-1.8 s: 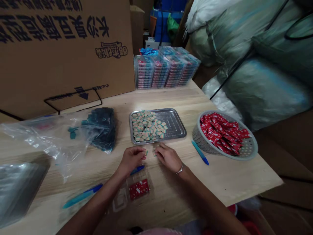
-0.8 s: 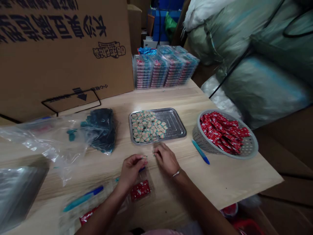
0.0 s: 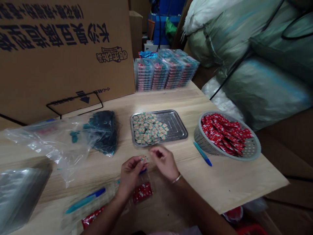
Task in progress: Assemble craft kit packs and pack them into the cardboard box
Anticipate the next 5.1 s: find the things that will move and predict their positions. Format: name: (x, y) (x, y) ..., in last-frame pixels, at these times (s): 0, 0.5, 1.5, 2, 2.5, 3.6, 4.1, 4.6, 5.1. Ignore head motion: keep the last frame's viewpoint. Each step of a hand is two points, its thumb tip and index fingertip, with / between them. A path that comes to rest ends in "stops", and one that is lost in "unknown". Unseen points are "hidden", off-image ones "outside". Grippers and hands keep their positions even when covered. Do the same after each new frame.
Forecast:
bunch of small beige-green sachets: (144, 159) (143, 158) (147, 163) (146, 164) (140, 176) hidden (123, 207) stops
left hand: (147, 161)/(145, 159) (146, 160)/(144, 157) (149, 164)/(147, 161) (150, 167)/(148, 163) (141, 181)/(138, 176) (115, 212)/(121, 201) (120, 204)/(121, 213) (145, 156)/(142, 155) (144, 161)/(141, 159)
right hand: (152, 151)/(151, 153) (160, 144)/(157, 145) (149, 163)/(149, 166) (161, 141)/(161, 143) (144, 174)/(145, 172) (121, 210)/(120, 212) (168, 128)/(169, 129) (148, 148)/(147, 151) (166, 127)/(167, 128)

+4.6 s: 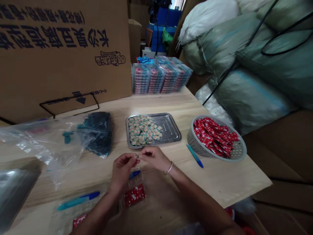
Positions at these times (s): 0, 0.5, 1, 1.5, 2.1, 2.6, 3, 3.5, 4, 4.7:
bunch of small beige-green sachets: (137, 157) (136, 161) (138, 160) (136, 166) (135, 165) (134, 166) (121, 175) outside outside outside
left hand: (139, 156)/(136, 156) (138, 162)/(136, 159) (140, 163)/(138, 159) (137, 165)/(135, 164) (137, 166)/(135, 164) (135, 166)/(133, 164) (124, 176)/(122, 172) outside outside outside
right hand: (143, 149)/(143, 152) (161, 129)/(162, 130) (137, 162)/(140, 164) (163, 129)/(162, 129) (158, 131)/(156, 131) (157, 125)/(156, 125) (151, 134)/(150, 135) outside/(92, 234) outside outside

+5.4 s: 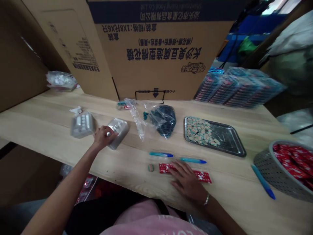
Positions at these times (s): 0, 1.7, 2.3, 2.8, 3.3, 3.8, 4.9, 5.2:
clear plastic blister tray: (116, 131) (112, 131) (126, 152) (125, 169) (130, 166) (125, 168) stops
dark green cube candy: hidden hidden hidden (137, 145) (136, 145) (136, 145) (138, 147) (135, 169)
left hand: (116, 134)/(113, 135) (117, 134)/(118, 135) (125, 157)/(130, 155) (118, 170)/(120, 169) (129, 159)/(130, 155) (130, 149)/(129, 148) (137, 147)/(137, 144) (135, 173)/(136, 169)

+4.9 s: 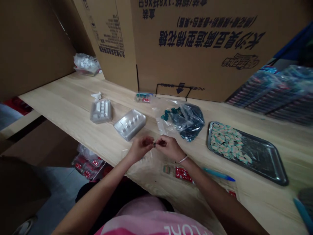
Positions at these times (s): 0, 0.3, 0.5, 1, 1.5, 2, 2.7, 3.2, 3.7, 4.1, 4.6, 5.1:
dark green cube candy: (155, 144) (150, 167) (147, 186) (146, 185) (148, 157) stops
dark green cube candy: (141, 156) (141, 156) (141, 156) (141, 156) (141, 157) (142, 156) (140, 161) (142, 189) (138, 181) (141, 164) (144, 161) (144, 161)
dark green cube candy: (149, 139) (149, 139) (149, 139) (149, 139) (149, 139) (149, 139) (149, 139) (149, 139) (149, 139) (149, 139) (148, 141) (137, 189)
left hand: (153, 144)/(154, 140) (150, 171)/(151, 168) (145, 187)/(149, 184) (145, 183)/(146, 179) (140, 160)/(142, 157) (140, 157)/(142, 155) (141, 162)/(136, 155) (143, 189)/(141, 180) (140, 178)/(139, 174) (139, 165)/(139, 163) (137, 164)/(137, 160) (136, 194)/(136, 187)
right hand: (156, 146)/(156, 145) (152, 168)/(153, 167) (150, 186)/(151, 184) (149, 184)/(150, 184) (151, 160)/(148, 161) (148, 156)/(146, 157) (141, 162)/(145, 158) (145, 188)/(143, 188) (142, 178)/(140, 175) (144, 162)/(142, 163) (147, 144)/(145, 143) (136, 187)/(140, 181)

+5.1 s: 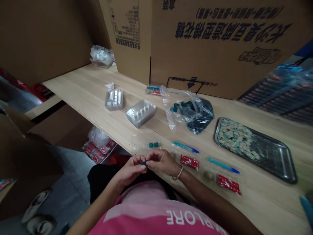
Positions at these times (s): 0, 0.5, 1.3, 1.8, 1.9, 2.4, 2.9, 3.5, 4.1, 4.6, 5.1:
clear plastic blister tray: (147, 145) (147, 145) (146, 151) (147, 148) (147, 147) (147, 148) (146, 143) (144, 145) (147, 147) (145, 143) (145, 143)
dark green cube candy: (146, 163) (146, 165) (143, 148) (146, 144) stops
dark green cube candy: hidden hidden hidden hidden hidden (173, 110) (149, 149) (139, 146) (138, 143) stops
dark green cube candy: hidden hidden hidden hidden hidden hidden hidden hidden (174, 109) (167, 133) (151, 153)
left hand: (146, 166)/(145, 163) (151, 171)/(143, 165) (142, 148)/(142, 149) (146, 147)/(145, 146) (146, 148)/(146, 146) (148, 147)/(148, 142) (149, 152)/(149, 149) (138, 147)/(139, 144) (141, 149)/(142, 143) (168, 136)/(165, 133) (151, 153)/(150, 153)
right hand: (146, 161)/(148, 159) (151, 166)/(148, 169) (147, 151)/(145, 151) (165, 123)/(163, 124) (175, 111)/(173, 113) (174, 114)/(174, 114) (151, 149)/(152, 148) (140, 147)/(140, 147) (175, 113)/(173, 113) (167, 137)/(168, 135) (151, 158)/(149, 152)

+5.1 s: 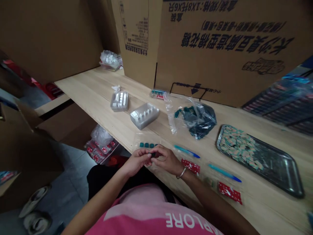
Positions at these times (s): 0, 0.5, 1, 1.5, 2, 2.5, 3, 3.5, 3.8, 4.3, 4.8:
clear plastic blister tray: (148, 144) (148, 144) (143, 146) (142, 145) (144, 146) (139, 148) (140, 150) (142, 148) (147, 147) stops
dark green cube candy: (152, 155) (155, 148) (151, 145) (146, 142) (142, 139) (134, 146) (135, 148) (137, 146) (137, 146) (138, 144) (139, 143)
left hand: (152, 154)/(151, 155) (154, 161)/(151, 164) (134, 165)/(135, 165) (131, 148)/(133, 148) (136, 154)/(137, 156) (130, 148)/(130, 149) (131, 149)/(132, 150) (129, 147)/(130, 148) (146, 133)/(145, 132) (181, 102)/(184, 102) (172, 113)/(175, 115)
right hand: (152, 159)/(150, 153) (152, 151)/(151, 149) (135, 146)/(137, 145) (135, 145)/(134, 143) (140, 142)/(138, 140) (132, 149)/(134, 146) (133, 151)/(134, 149) (134, 150)/(135, 146) (143, 138)/(140, 139) unknown

